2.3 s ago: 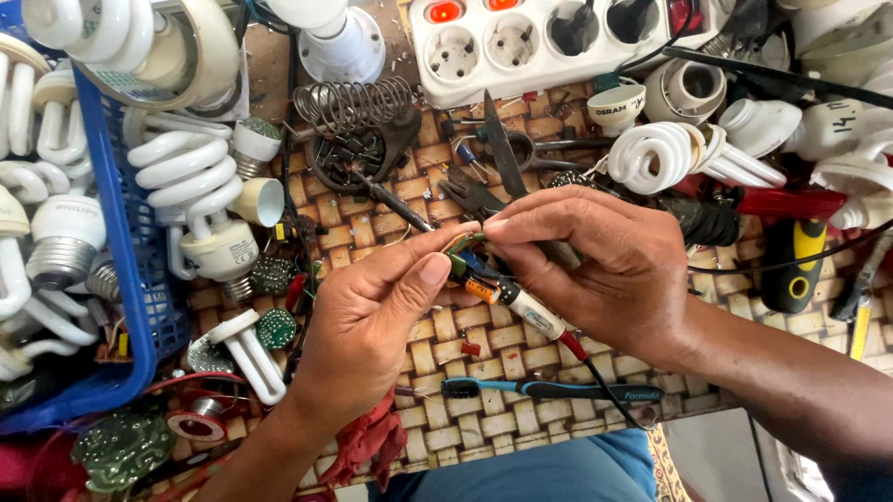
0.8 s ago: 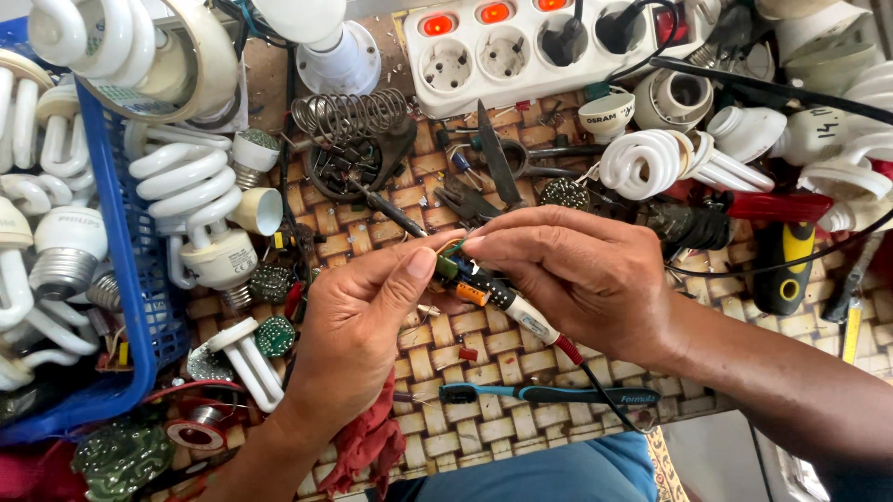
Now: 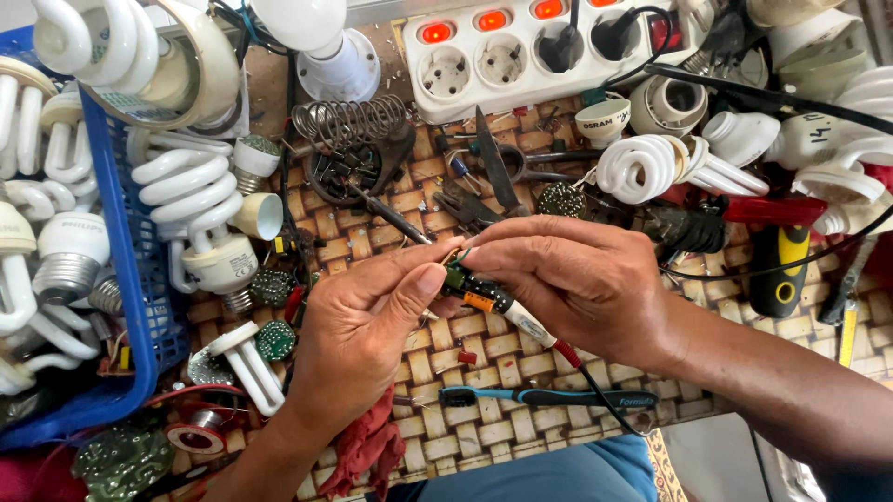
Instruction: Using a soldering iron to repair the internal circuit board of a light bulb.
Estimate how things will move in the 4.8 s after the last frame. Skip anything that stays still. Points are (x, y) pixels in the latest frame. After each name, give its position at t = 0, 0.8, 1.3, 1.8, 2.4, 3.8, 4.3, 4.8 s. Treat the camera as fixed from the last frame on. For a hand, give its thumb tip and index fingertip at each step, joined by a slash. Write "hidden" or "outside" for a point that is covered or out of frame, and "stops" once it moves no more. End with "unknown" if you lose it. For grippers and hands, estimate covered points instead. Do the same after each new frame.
small round green circuit board: (463, 278) (467, 272) (473, 277) (467, 269) (460, 265) (458, 254) (428, 257) (326, 226)
soldering iron with white collar: (493, 294) (493, 294) (493, 294) (493, 294) (493, 294) (493, 294) (493, 294) (472, 284)
left hand: (438, 276)/(459, 246) (451, 292)/(457, 242) (467, 311)/(459, 248) (479, 304)/(459, 246) (481, 308)/(445, 249) (460, 275)/(460, 233) (451, 283)/(443, 245) (342, 235)/(319, 204)
right hand: (489, 277)/(474, 261) (502, 264)/(477, 266) (494, 277)/(479, 271) (529, 265)/(471, 254) (476, 289)/(461, 223) (479, 280)/(469, 232) (493, 240)/(493, 209) (473, 299)/(475, 255)

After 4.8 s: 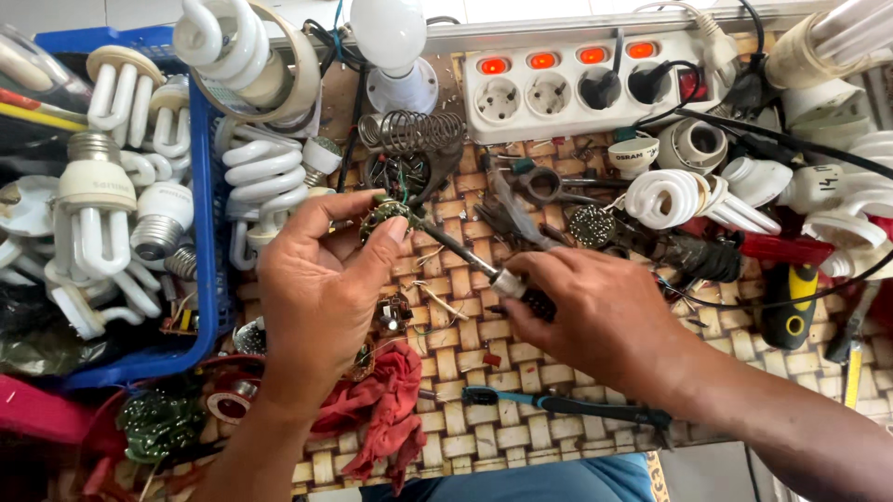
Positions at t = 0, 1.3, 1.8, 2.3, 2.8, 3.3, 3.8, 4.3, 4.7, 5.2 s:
soldering iron with white collar: (508, 284) (555, 243) (556, 242) (556, 241) (556, 239) (559, 241) (561, 239) (566, 237) stops
left hand: (401, 226)/(382, 198) (398, 224)/(394, 195) (403, 224)/(400, 197) (406, 227)/(400, 198) (411, 226)/(402, 197) (410, 229)/(402, 197) (408, 228)/(402, 203) (407, 227)/(403, 205) (402, 224)/(396, 203) (398, 219)/(396, 201)
right hand: (504, 302)/(509, 261) (554, 261)/(568, 221) (550, 261)/(566, 220) (548, 261)/(561, 223) (548, 264)/(556, 221) (549, 261)/(565, 220) stops

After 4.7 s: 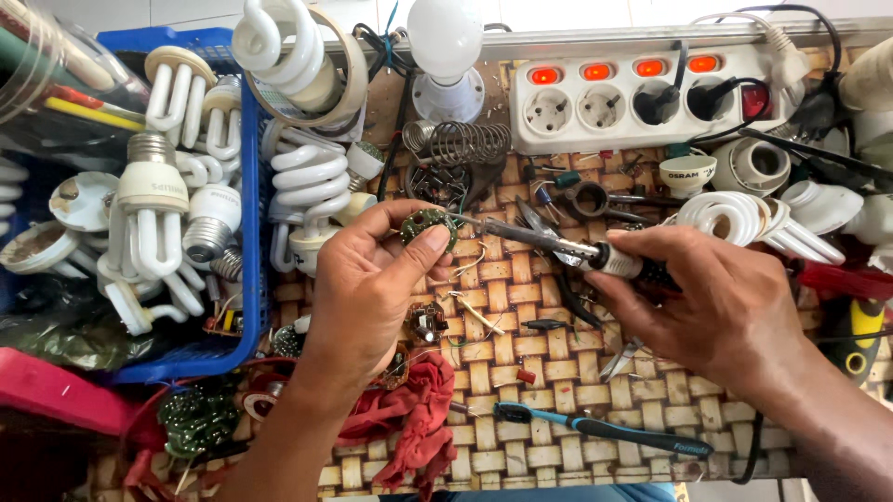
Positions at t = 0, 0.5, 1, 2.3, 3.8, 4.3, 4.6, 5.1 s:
small round green circuit board: (427, 226) (428, 226) (428, 226) (390, 230) (448, 268) (458, 267) stops
soldering iron with white collar: (619, 261) (618, 261) (616, 261) (565, 276) (514, 246) stops
left hand: (444, 236)/(438, 213) (442, 231)/(438, 211) (444, 229)/(440, 212) (406, 232)/(393, 214) (463, 279)/(455, 248) (469, 282)/(460, 249) (465, 278)/(464, 254) (467, 281)/(464, 256)
right hand: (598, 281)/(621, 241) (595, 280)/(616, 244) (595, 284)/(616, 246) (559, 299)/(565, 253) (485, 284)/(493, 288) (486, 287)/(497, 288) (482, 291)/(495, 289) (480, 293)/(496, 292)

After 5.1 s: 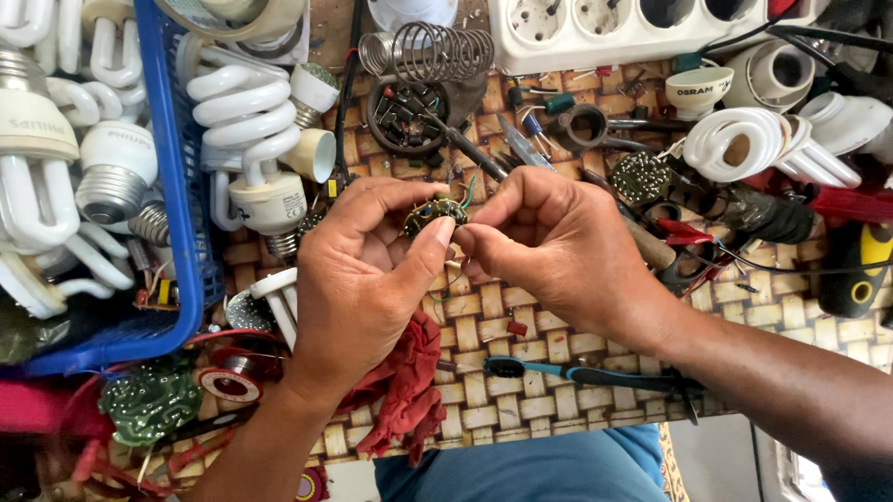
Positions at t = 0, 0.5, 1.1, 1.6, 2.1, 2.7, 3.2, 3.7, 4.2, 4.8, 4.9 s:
small round green circuit board: (435, 215) (437, 215) (440, 213) (422, 217) (395, 207) stops
soldering iron with white collar: (500, 174) (500, 174) (500, 174) (500, 174) (539, 217) (597, 225) (588, 222) (582, 218) stops
left hand: (445, 226)/(440, 196) (442, 224)/(440, 192) (442, 222)/(443, 190) (427, 214)/(425, 193) (402, 202)/(400, 188) (398, 198)/(397, 184) (403, 206)/(401, 192) (408, 200)/(408, 186) (406, 199)/(401, 185) stops
right hand: (461, 240)/(480, 237) (463, 240)/(484, 240) (459, 240)/(478, 240) (509, 243)/(505, 226) (539, 237)/(570, 215) (592, 250)/(633, 205) (580, 247)/(618, 210) (569, 237)/(608, 208) (563, 243)/(601, 214) (562, 244)/(607, 214) (561, 245)/(609, 213)

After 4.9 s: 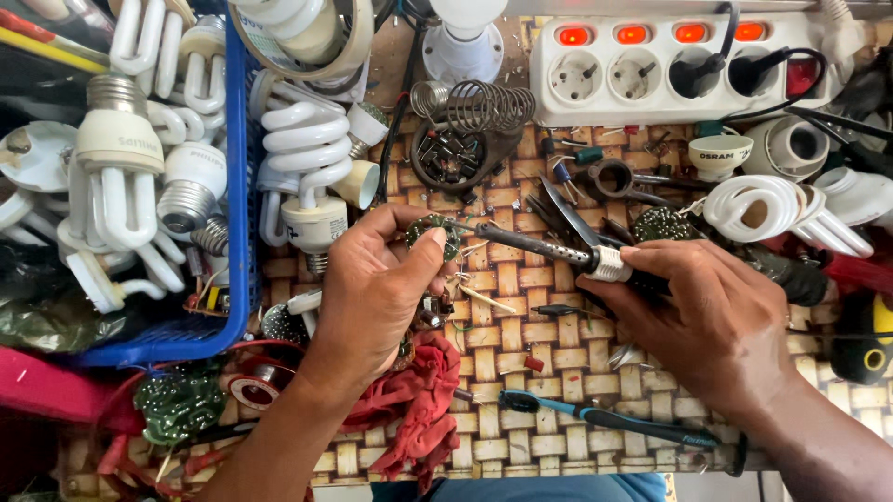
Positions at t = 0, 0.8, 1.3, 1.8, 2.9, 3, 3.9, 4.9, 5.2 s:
small round green circuit board: (434, 234) (445, 243) (453, 247) (451, 239) (449, 235) (449, 236) (463, 243) (429, 238) (424, 235)
soldering iron with white collar: (610, 264) (621, 258) (515, 245) (532, 230) (531, 231) (531, 232) (529, 232) (568, 246) (610, 266)
left hand: (442, 234)/(439, 225) (453, 243)/(452, 233) (462, 248)/(458, 230) (457, 239)/(457, 214) (462, 247)/(458, 211) (465, 248)/(460, 212) (469, 251)/(466, 224) (447, 241)/(441, 220) (437, 235)/(431, 220)
right hand: (586, 288)/(634, 262) (594, 280)/(629, 229) (477, 269)/(493, 273) (492, 255)/(507, 271) (488, 264)/(504, 275) (490, 264)/(504, 275) (491, 260)/(506, 276) (569, 274)/(549, 228) (593, 277)/(605, 234)

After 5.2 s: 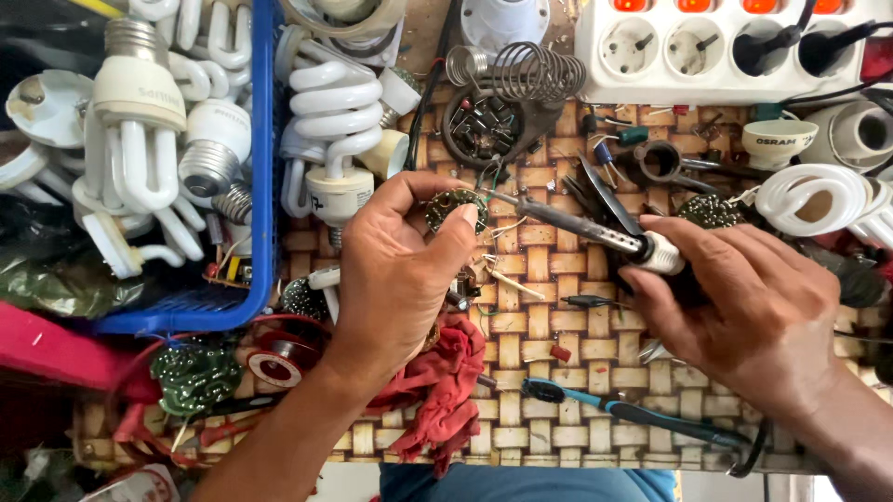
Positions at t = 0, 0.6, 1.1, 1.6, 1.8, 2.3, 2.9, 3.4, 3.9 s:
soldering iron with white collar: (659, 252) (643, 254) (645, 252) (640, 255) (637, 256) (633, 255) (642, 253) (653, 251) (659, 248)
right hand: (632, 264)/(648, 219) (615, 266)/(636, 227) (622, 263)/(640, 226) (618, 268)/(634, 229) (612, 269)/(631, 228) (598, 270)/(631, 221) (607, 266)/(643, 221) (614, 264)/(649, 218) (619, 258)/(655, 218)

